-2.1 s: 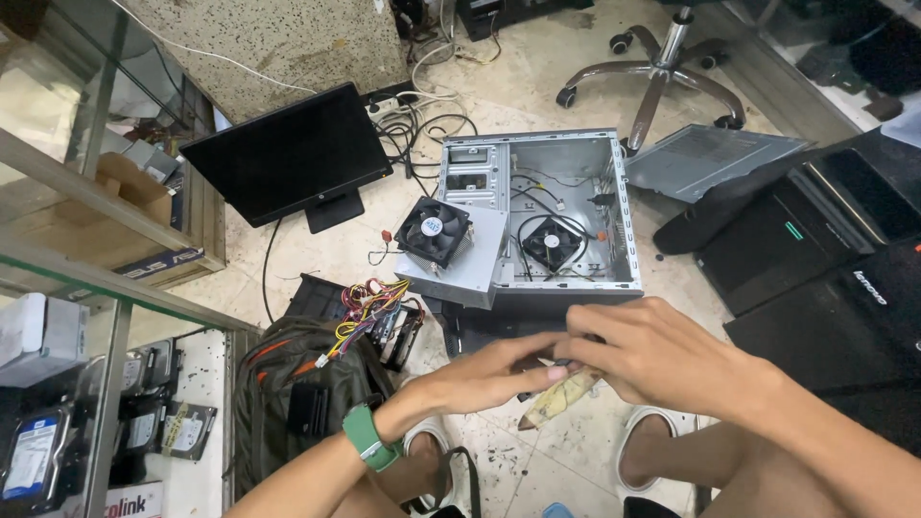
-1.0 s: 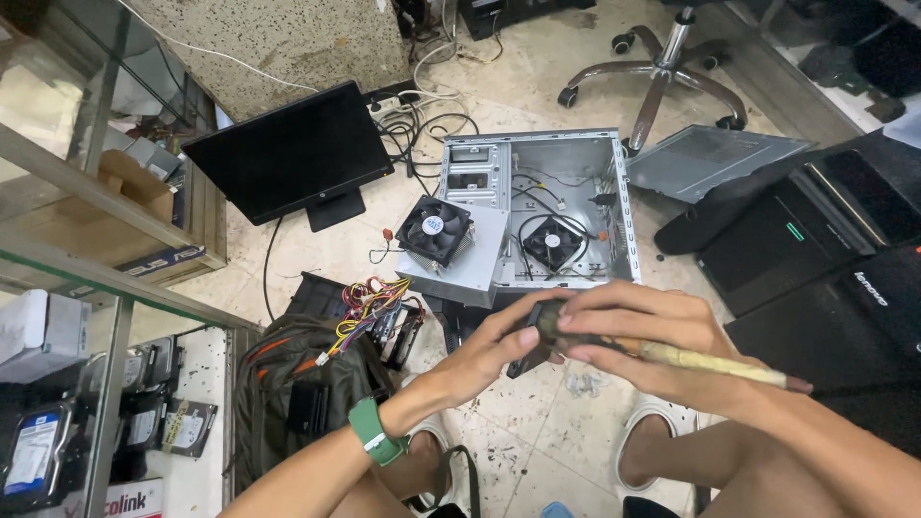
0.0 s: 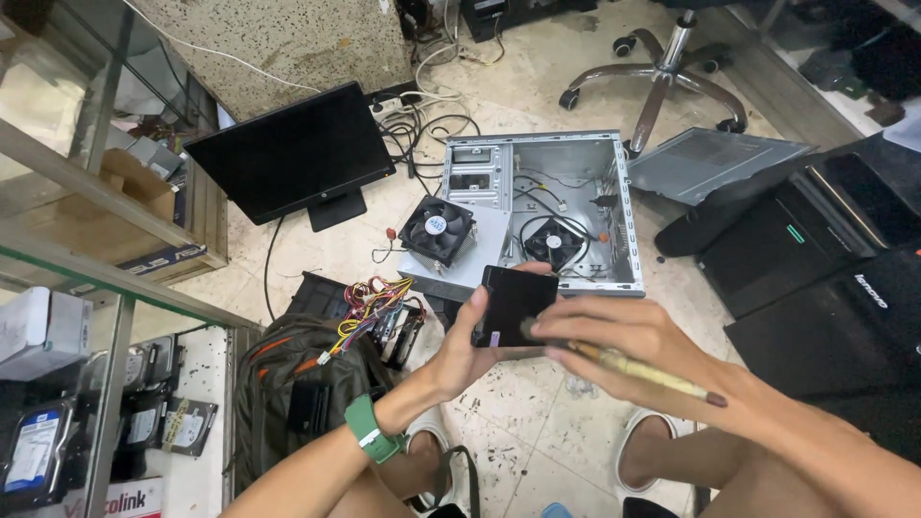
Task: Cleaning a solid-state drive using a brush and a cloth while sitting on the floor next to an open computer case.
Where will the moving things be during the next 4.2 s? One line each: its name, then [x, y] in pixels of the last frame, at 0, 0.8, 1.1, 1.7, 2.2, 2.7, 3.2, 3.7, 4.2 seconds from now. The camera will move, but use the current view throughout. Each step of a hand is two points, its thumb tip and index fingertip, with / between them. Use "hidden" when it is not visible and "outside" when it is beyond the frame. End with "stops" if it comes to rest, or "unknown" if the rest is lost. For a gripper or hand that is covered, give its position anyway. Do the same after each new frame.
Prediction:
black solid-state drive: [515, 307] [523, 319] [525, 328] [524, 329] [534, 327] [520, 312] [505, 303] [547, 320] [559, 337]
paintbrush with taped yellowish handle: [622, 363] [623, 374] [629, 374] [629, 377] [643, 347] [620, 378] [624, 365] [613, 363] [629, 369]
left hand: [483, 290]/[545, 268] [505, 299]/[563, 284] [516, 308]/[553, 313] [520, 310]/[564, 305] [520, 304]/[563, 322] [489, 283]/[556, 270] [453, 271]/[535, 253] [531, 330]/[558, 278] [538, 344]/[572, 291]
right hand: [559, 357]/[536, 335] [553, 350]/[538, 327] [555, 349]/[539, 323] [553, 356]/[536, 329] [562, 335]/[547, 304] [551, 344]/[534, 329] [549, 334]/[537, 321] [559, 337]/[601, 348] [553, 340]/[611, 360]

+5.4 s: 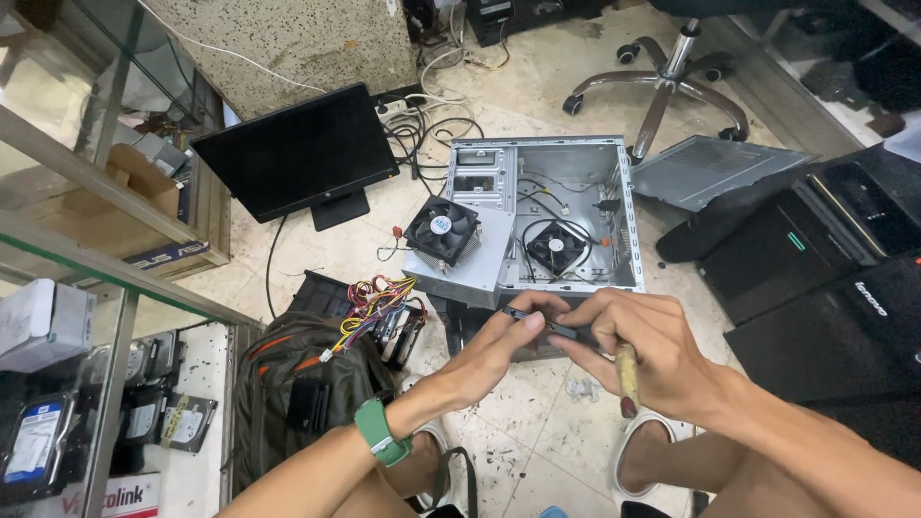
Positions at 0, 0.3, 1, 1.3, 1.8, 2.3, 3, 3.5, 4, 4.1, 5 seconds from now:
black solid-state drive: [547, 324] [558, 323] [577, 348] [578, 349] [579, 350] [579, 347] [583, 339] [582, 336] [572, 357] [573, 356] [518, 328]
paintbrush with taped yellowish handle: [626, 368] [634, 356] [604, 319] [593, 309] [583, 312] [587, 310] [596, 304] [602, 304] [591, 331] [599, 320] [629, 285]
left hand: [539, 315]/[569, 308] [527, 303]/[570, 309] [558, 335]/[558, 319] [551, 324]/[549, 317] [544, 315]/[545, 319] [542, 315]/[546, 316] [534, 328]/[545, 310] [546, 326]/[548, 316] [544, 324]/[536, 336] [547, 329]/[539, 333] [528, 307]/[558, 275]
right hand: [561, 332]/[616, 356] [566, 327]/[622, 351] [584, 312]/[607, 330] [589, 312]/[596, 322] [598, 317]/[600, 314] [604, 316]/[602, 312] [601, 307]/[605, 310] [596, 301]/[605, 309] [579, 319]/[602, 331] [580, 318]/[603, 328] [591, 285]/[589, 309]

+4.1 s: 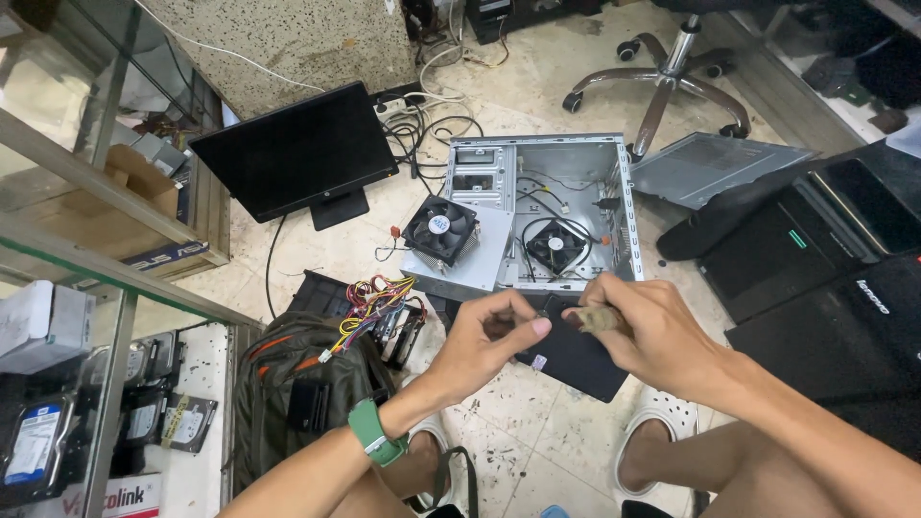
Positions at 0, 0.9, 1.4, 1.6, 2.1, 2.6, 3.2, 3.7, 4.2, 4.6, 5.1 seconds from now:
black solid-state drive: [573, 354] [517, 326] [515, 320] [529, 322] [516, 338] [522, 331] [517, 337] [516, 337] [510, 337] stops
paintbrush with taped yellowish handle: [599, 318] [629, 283] [659, 341] [623, 359] [641, 314] [634, 342] [637, 320] [643, 329] [637, 357] [627, 361] [626, 369]
left hand: [546, 328]/[538, 331] [527, 305]/[557, 273] [539, 365]/[556, 327] [542, 375]/[563, 335] [545, 372]/[555, 342] [538, 370]/[555, 339] [544, 368]/[557, 338] [544, 368]/[554, 339] [540, 367]/[555, 334] [539, 368]/[556, 337] [537, 372]/[552, 329]
right hand: [580, 316]/[603, 326] [590, 283]/[589, 307] [584, 344]/[574, 321] [555, 357]/[552, 339] [568, 321]/[566, 311] [561, 337]/[558, 331] [570, 312]/[567, 312] [570, 316]/[569, 318] [563, 349]/[567, 348] [563, 353]/[568, 357] [562, 368]/[564, 359]

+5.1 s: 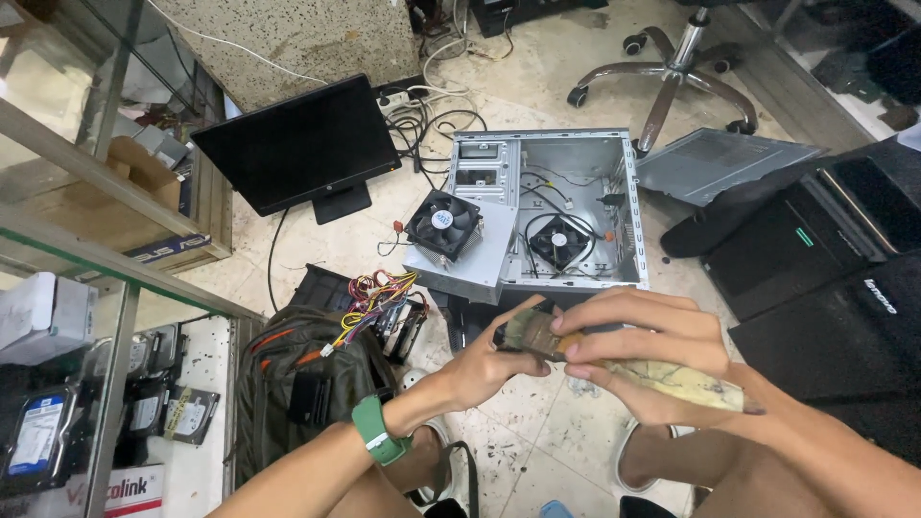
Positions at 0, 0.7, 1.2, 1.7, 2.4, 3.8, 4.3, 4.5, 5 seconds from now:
black solid-state drive: [509, 329] [513, 331] [509, 332] [508, 334] [515, 341] [535, 335] [528, 327] [525, 346] [543, 332]
paintbrush with taped yellowish handle: [633, 368] [635, 337] [639, 330] [646, 343] [638, 332] [620, 342] [601, 292] [563, 339] [592, 281]
left hand: [541, 370]/[557, 327] [536, 367]/[560, 323] [533, 369]/[558, 320] [534, 372]/[553, 333] [539, 378]/[550, 342] [552, 374]/[563, 338] [557, 368]/[554, 318] [569, 383]/[554, 321] [560, 340]/[549, 299]
right hand: [568, 367]/[570, 358] [580, 339]/[579, 333] [583, 337]/[578, 331] [583, 350]/[582, 339] [581, 337]/[578, 331] [559, 353]/[569, 347] [576, 307]/[580, 320] [546, 363]/[537, 329] [571, 298]/[565, 302]

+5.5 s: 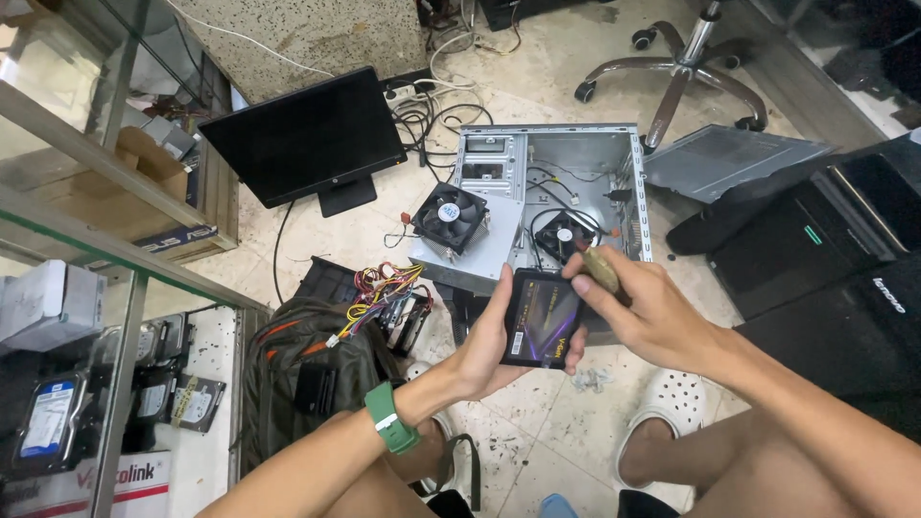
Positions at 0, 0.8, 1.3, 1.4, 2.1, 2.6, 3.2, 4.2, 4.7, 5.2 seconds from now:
black solid-state drive: [543, 319] [548, 317] [542, 318] [543, 316] [539, 312] [532, 308] [530, 303] [538, 305] [543, 312] [543, 314]
paintbrush with taped yellowish handle: [600, 270] [665, 297] [665, 313] [667, 324] [652, 323] [637, 327] [609, 351] [588, 367] [596, 370] [626, 341]
left hand: [500, 258]/[582, 301] [520, 268]/[577, 326] [519, 264]/[581, 312] [513, 269]/[576, 311] [504, 262]/[574, 311] [494, 259]/[566, 305] [495, 246]/[565, 279] [508, 252]/[567, 280] [520, 255]/[576, 290] [507, 267]/[566, 307]
right hand: [572, 285]/[562, 279] [603, 294]/[593, 271] [600, 299]/[590, 290] [603, 303]/[591, 290] [593, 310]/[579, 287] [580, 317]/[572, 293] [560, 337]/[547, 324] [544, 363]/[525, 348] [547, 362]/[531, 348] [564, 333]/[552, 314]

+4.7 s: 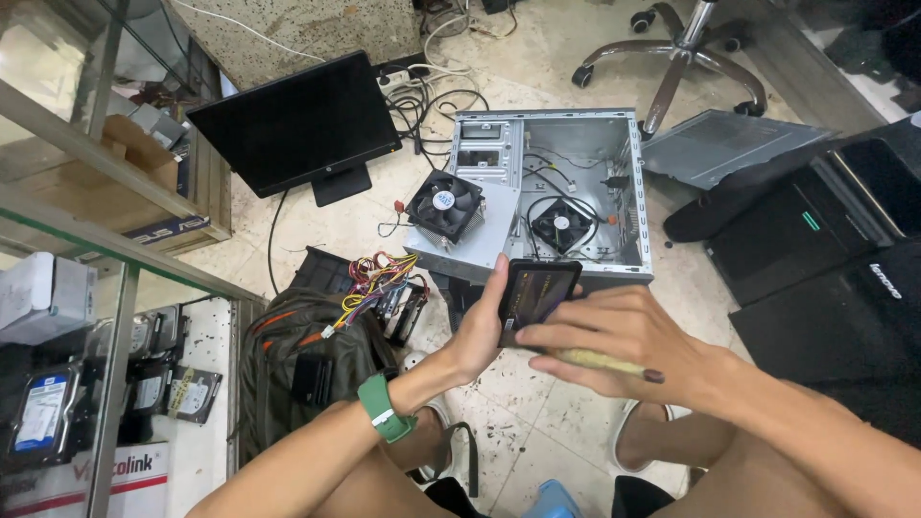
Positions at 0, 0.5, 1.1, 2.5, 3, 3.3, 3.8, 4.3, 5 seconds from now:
black solid-state drive: [537, 301] [536, 302] [535, 312] [541, 314] [544, 271] [534, 277] [541, 305] [537, 312] [520, 309]
paintbrush with taped yellowish handle: [590, 358] [621, 328] [639, 320] [580, 294] [564, 294] [549, 316] [695, 280] [653, 280] [633, 314]
left hand: [513, 243]/[570, 278] [500, 255]/[560, 296] [507, 262]/[571, 309] [515, 264]/[576, 291] [527, 266]/[543, 263] [535, 281]/[538, 266] [534, 297]/[561, 259] [523, 295]/[573, 263] [502, 265]/[569, 276]
right hand: [540, 351]/[524, 337] [557, 321]/[545, 302] [569, 305]/[561, 287] [577, 282]/[569, 276] [583, 273]/[578, 266] [572, 293]/[558, 289] [654, 299]/[599, 274] [575, 291]/[558, 280] [573, 318]/[555, 316]

